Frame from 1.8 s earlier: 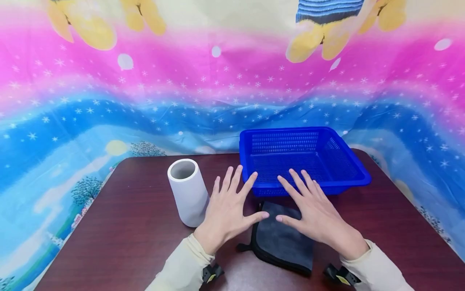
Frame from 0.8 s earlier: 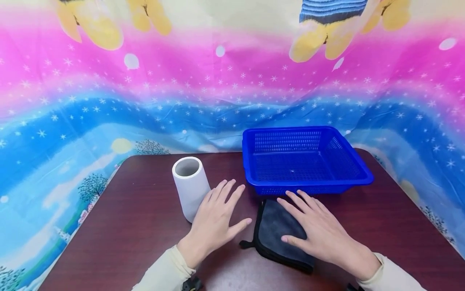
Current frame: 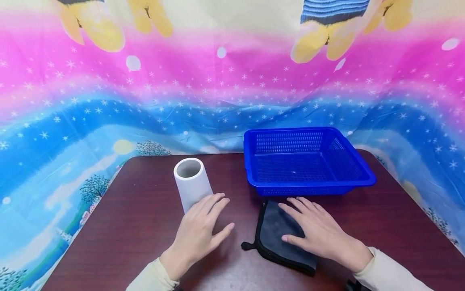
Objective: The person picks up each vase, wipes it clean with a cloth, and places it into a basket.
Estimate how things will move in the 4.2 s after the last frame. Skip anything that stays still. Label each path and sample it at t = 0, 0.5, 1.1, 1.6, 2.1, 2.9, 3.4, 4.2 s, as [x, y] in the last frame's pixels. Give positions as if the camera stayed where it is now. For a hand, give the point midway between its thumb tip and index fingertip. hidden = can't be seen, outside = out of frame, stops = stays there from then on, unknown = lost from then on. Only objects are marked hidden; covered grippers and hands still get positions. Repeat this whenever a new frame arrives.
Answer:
dark gray cloth with black trim: [285, 236] [285, 236] [285, 236] [285, 236] [285, 236] [284, 235] [279, 228] [276, 226]
left hand: [233, 212] [214, 211] [187, 204] [177, 192] [186, 184] [193, 184] stops
right hand: [283, 221] [284, 223] [283, 227] [283, 229] [282, 233] [283, 234] [283, 231] [282, 229]

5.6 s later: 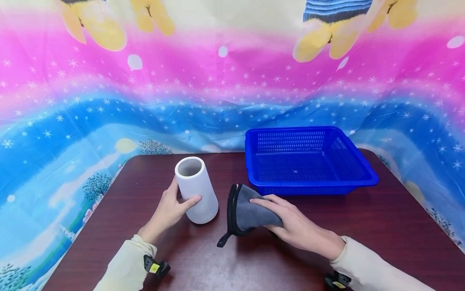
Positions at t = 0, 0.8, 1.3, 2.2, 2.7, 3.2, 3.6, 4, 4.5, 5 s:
dark gray cloth with black trim: [251, 211] [236, 197] [224, 186] [208, 186] [207, 186] [207, 188] [208, 191] [209, 194] [213, 200] [214, 203]
right hand: [258, 214] [244, 200] [234, 191] [217, 190] [216, 191] [216, 193] [217, 196] [217, 199] [220, 204] [221, 206]

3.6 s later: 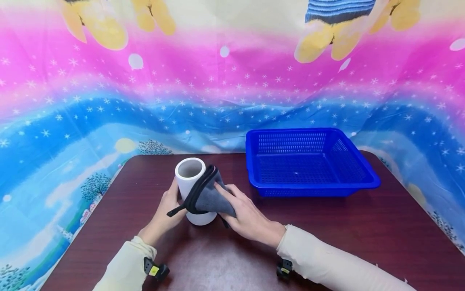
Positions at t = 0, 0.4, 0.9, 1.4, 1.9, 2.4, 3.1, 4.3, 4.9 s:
dark gray cloth with black trim: [209, 192] [209, 195] [213, 202] [214, 204] [216, 208] [217, 208] [218, 213] [227, 225] [234, 227]
right hand: [218, 197] [218, 200] [220, 206] [222, 208] [225, 211] [225, 211] [227, 216] [235, 230] [242, 228]

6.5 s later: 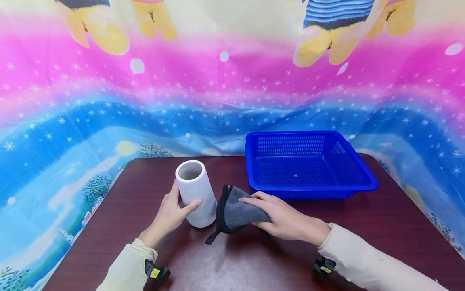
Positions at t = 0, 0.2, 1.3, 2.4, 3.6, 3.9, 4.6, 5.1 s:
dark gray cloth with black trim: [240, 209] [239, 206] [232, 188] [224, 180] [214, 186] [214, 186] [214, 189] [215, 192]
right hand: [247, 212] [246, 209] [239, 193] [231, 183] [221, 191] [221, 192] [219, 195] [219, 198]

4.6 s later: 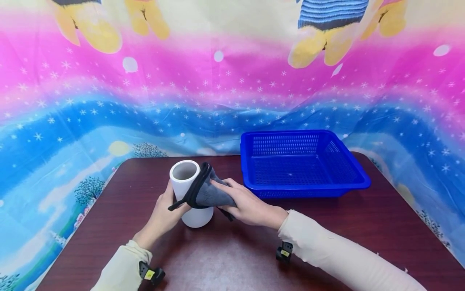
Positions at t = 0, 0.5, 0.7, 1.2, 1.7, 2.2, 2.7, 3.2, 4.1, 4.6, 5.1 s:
dark gray cloth with black trim: [210, 189] [211, 192] [211, 193] [212, 195] [215, 198] [216, 200] [218, 202] [224, 213] [228, 220] [234, 218] [236, 211]
right hand: [215, 195] [215, 198] [216, 199] [217, 201] [217, 205] [219, 206] [220, 206] [229, 216] [235, 221] [240, 217] [241, 213]

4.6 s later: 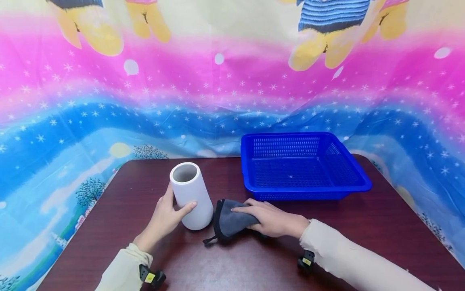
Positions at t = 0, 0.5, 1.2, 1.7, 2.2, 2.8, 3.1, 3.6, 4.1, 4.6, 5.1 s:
dark gray cloth with black trim: [234, 220] [236, 214] [235, 198] [228, 185] [216, 181] [211, 184] [211, 186] [211, 188] [212, 191] [213, 195] [215, 199]
right hand: [240, 219] [242, 215] [241, 199] [235, 186] [222, 183] [216, 187] [217, 189] [217, 193] [217, 195] [219, 200] [220, 203]

